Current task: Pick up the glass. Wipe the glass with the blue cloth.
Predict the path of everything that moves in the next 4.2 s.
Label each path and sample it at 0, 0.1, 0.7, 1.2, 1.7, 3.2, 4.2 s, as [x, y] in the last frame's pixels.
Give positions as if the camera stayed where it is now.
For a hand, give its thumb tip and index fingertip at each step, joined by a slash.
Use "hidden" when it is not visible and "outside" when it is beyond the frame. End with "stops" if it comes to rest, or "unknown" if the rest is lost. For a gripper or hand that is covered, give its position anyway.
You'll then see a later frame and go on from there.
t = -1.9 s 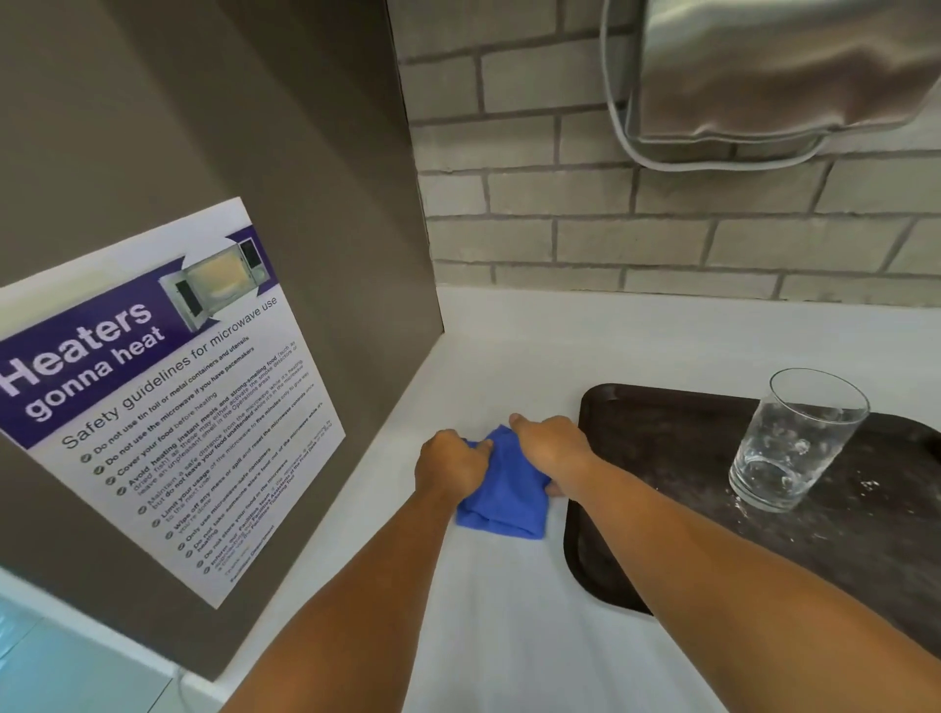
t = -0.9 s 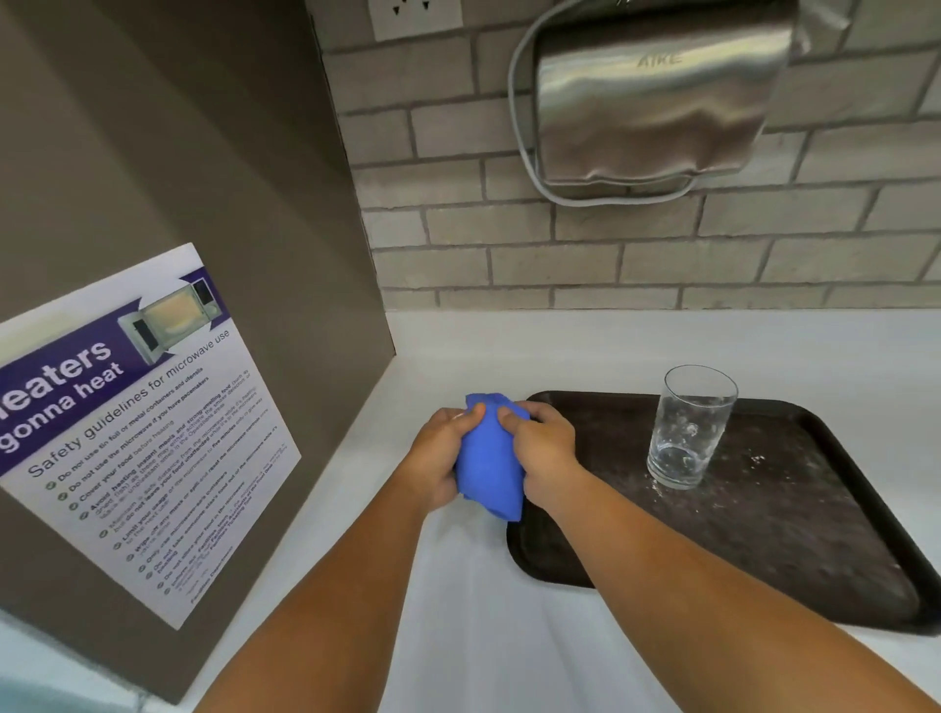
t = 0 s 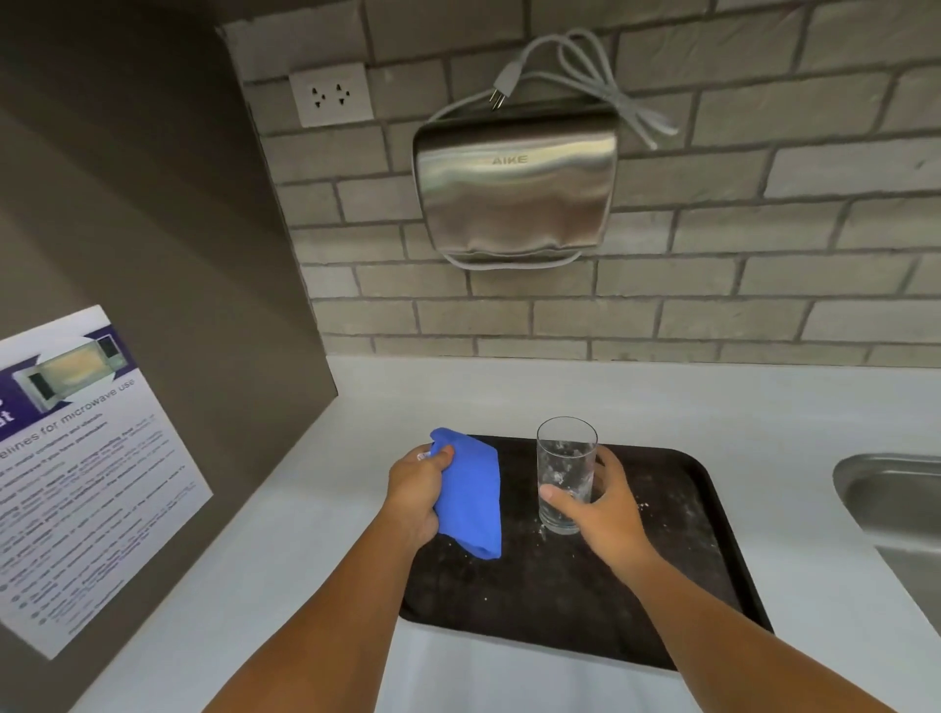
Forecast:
blue cloth: [469, 492] [473, 491] [474, 489] [443, 338] [423, 351] [477, 307] [467, 376]
clear drinking glass: [565, 475] [565, 474] [559, 478] [494, 384] [486, 371] [523, 384] [516, 375]
left hand: [451, 449]/[454, 447] [454, 447]/[458, 445] [454, 445]/[460, 444] [441, 296]/[422, 273] [406, 284]/[417, 322] [500, 320]/[509, 337] [461, 317]/[486, 350]
right hand: [538, 494]/[585, 447] [537, 496]/[566, 451] [536, 482]/[550, 452] [488, 344]/[467, 373] [490, 313]/[473, 345] [536, 321]/[485, 343] [556, 320]/[478, 343]

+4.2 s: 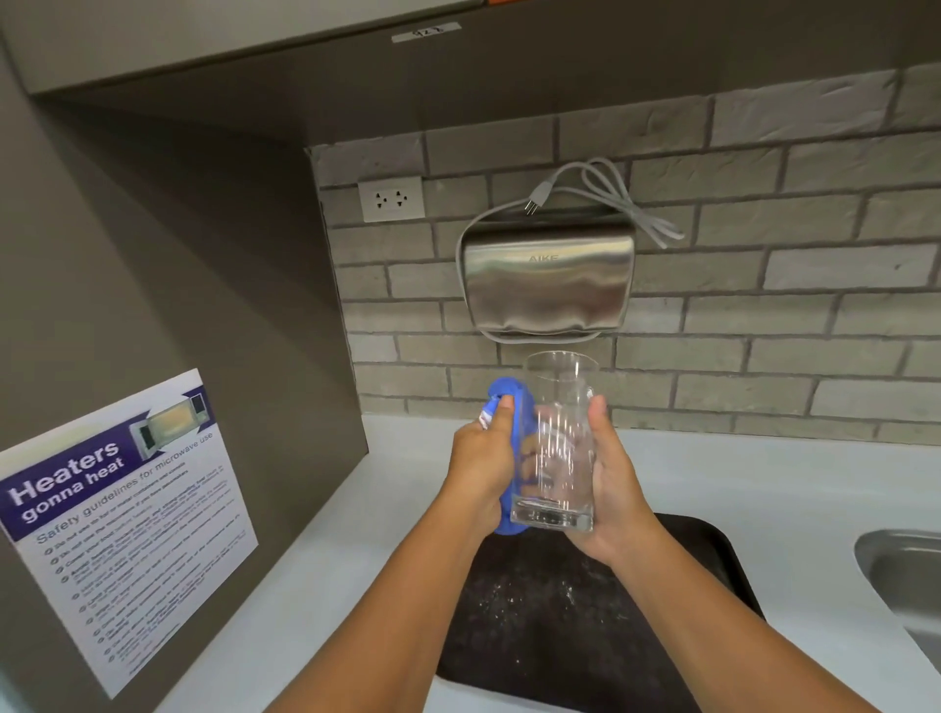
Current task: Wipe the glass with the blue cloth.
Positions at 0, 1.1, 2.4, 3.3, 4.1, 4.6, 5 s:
blue cloth: [513, 441] [518, 372] [491, 393] [498, 410] [503, 402] [514, 445] [528, 392]
clear drinking glass: [556, 441] [548, 422] [540, 435] [551, 443] [544, 448] [548, 448] [558, 446]
left hand: [509, 390]/[529, 419] [528, 381]/[532, 375] [491, 383]/[514, 413] [494, 397]/[520, 419] [502, 402]/[525, 425] [500, 408]/[523, 430] [543, 412]/[546, 397]
right hand: [591, 396]/[524, 413] [561, 371]/[527, 392] [570, 392]/[539, 421] [568, 402]/[539, 430] [565, 408]/[541, 424] [568, 407]/[534, 435] [564, 401]/[530, 423]

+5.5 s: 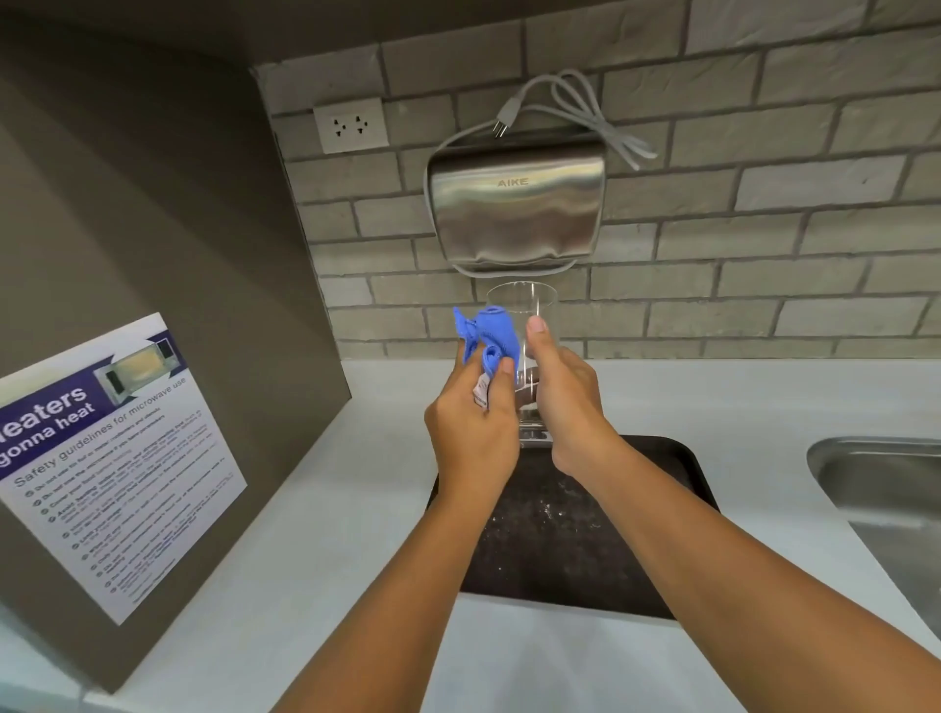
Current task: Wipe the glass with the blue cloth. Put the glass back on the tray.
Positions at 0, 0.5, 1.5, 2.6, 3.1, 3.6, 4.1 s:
blue cloth: [491, 341] [478, 334] [483, 316] [445, 347] [479, 378] [482, 399] [463, 448]
clear drinking glass: [525, 365] [523, 370] [527, 375] [500, 391] [516, 382] [519, 389] [538, 414]
left hand: [503, 359]/[511, 369] [483, 349]/[497, 363] [491, 328]/[504, 348] [449, 346]/[471, 362] [464, 338]/[488, 358] [466, 361]/[488, 380] [441, 404]/[456, 413]
right hand: [532, 322]/[511, 350] [533, 322]/[517, 352] [526, 332]/[506, 353] [520, 347]/[498, 361] [514, 342]/[479, 365] [500, 366]/[508, 354] [519, 403]/[534, 379]

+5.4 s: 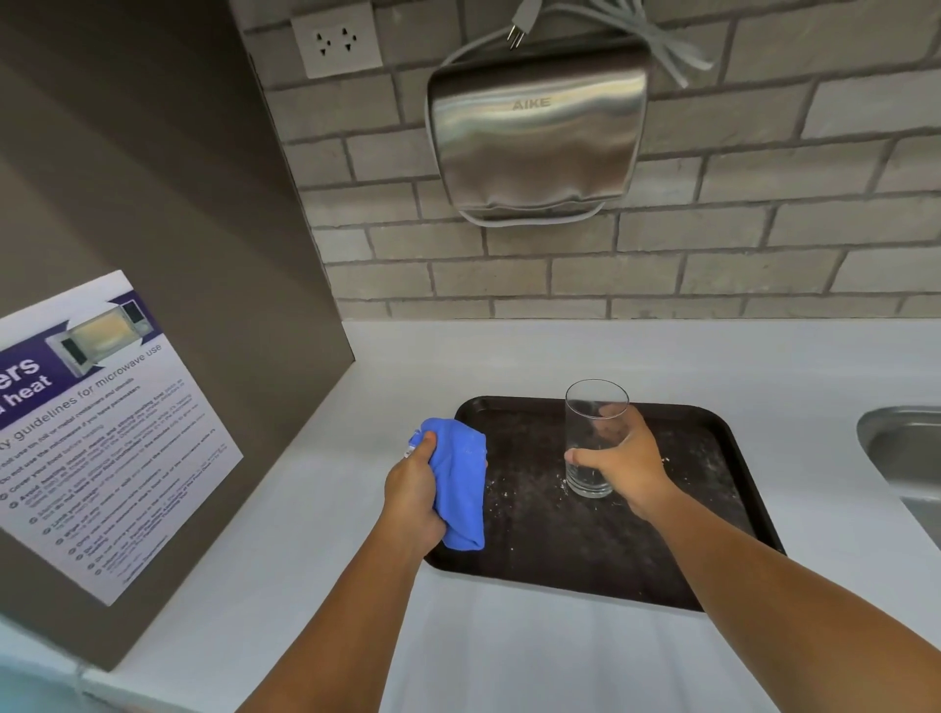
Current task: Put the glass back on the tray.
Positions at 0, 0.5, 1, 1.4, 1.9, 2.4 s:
blue cloth: [459, 482] [443, 478] [381, 477] [352, 505] [345, 513] [347, 514]
left hand: [434, 435]/[453, 442] [440, 451]/[442, 447] [374, 449]/[377, 443] [346, 476]/[346, 480] [343, 495]/[300, 467] [328, 489]/[327, 468]
right hand: [563, 460]/[595, 416] [564, 465]/[603, 407] [525, 526]/[523, 512] [391, 504]/[391, 484] [349, 466]/[365, 453] [351, 462]/[368, 448]

